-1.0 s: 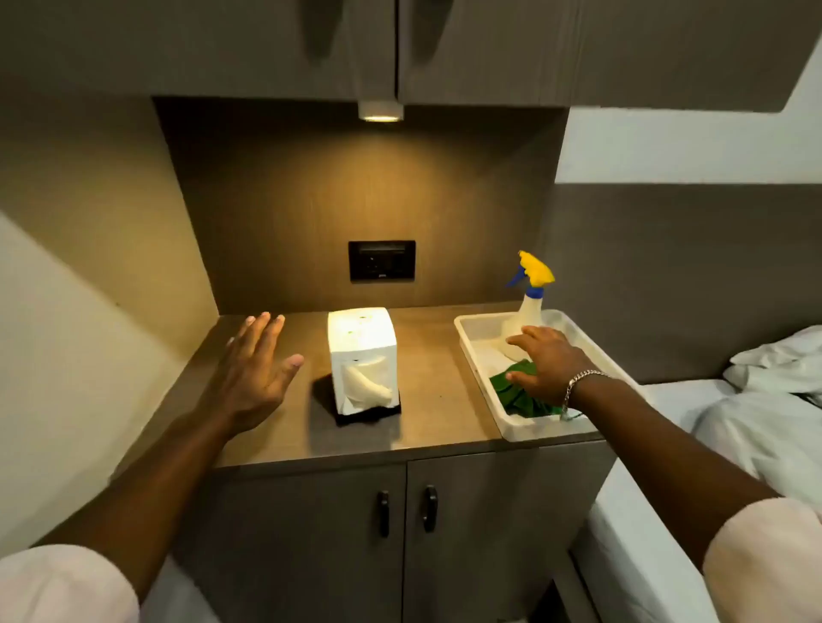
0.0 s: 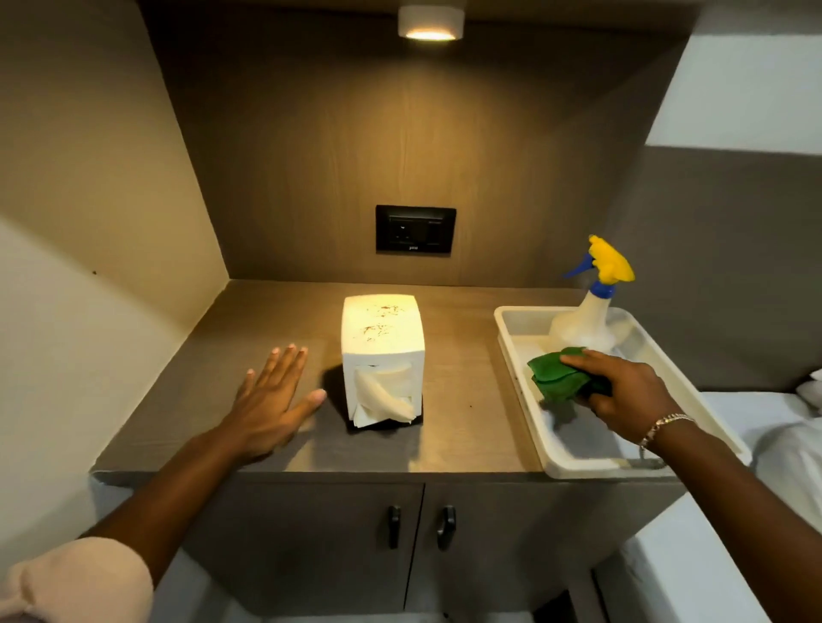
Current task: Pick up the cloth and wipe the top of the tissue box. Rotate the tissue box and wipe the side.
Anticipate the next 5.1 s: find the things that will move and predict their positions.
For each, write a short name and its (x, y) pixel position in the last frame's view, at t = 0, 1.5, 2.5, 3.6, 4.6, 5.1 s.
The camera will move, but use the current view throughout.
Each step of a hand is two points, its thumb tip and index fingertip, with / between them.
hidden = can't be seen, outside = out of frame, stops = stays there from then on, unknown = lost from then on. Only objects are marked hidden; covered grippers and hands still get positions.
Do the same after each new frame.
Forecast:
green cloth: (563, 375) (374, 322) (466, 359) (435, 345) (386, 430) (443, 461)
left hand: (323, 390)/(305, 345) (357, 368)/(363, 285) (389, 366)/(420, 296) (412, 313)/(427, 284) (410, 316)/(421, 290) (412, 364)/(415, 292)
right hand: (583, 404)/(561, 358) (356, 338)/(356, 326) (453, 375)/(451, 349) (435, 337)/(436, 321) (377, 432)/(379, 409) (436, 443)/(440, 418)

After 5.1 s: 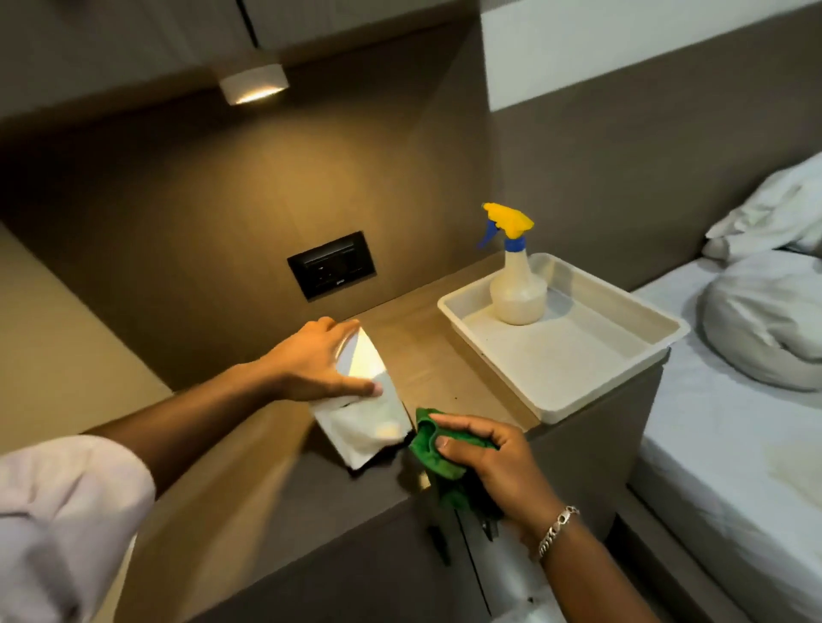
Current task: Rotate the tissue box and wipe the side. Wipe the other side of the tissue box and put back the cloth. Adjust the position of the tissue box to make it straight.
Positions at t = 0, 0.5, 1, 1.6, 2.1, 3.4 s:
green cloth: (450, 460) (434, 416) (396, 405) (350, 416) (340, 452) (527, 352)
left hand: (382, 387)/(357, 321) (405, 335)/(345, 362) (376, 355)/(389, 314) (377, 352)/(400, 316) (378, 353)/(402, 317) (391, 333)/(361, 303)
right hand: (435, 447)/(429, 423) (430, 403)/(433, 374) (391, 399)/(404, 371) (330, 423)/(344, 392) (326, 448)/(337, 432) (516, 380)/(508, 335)

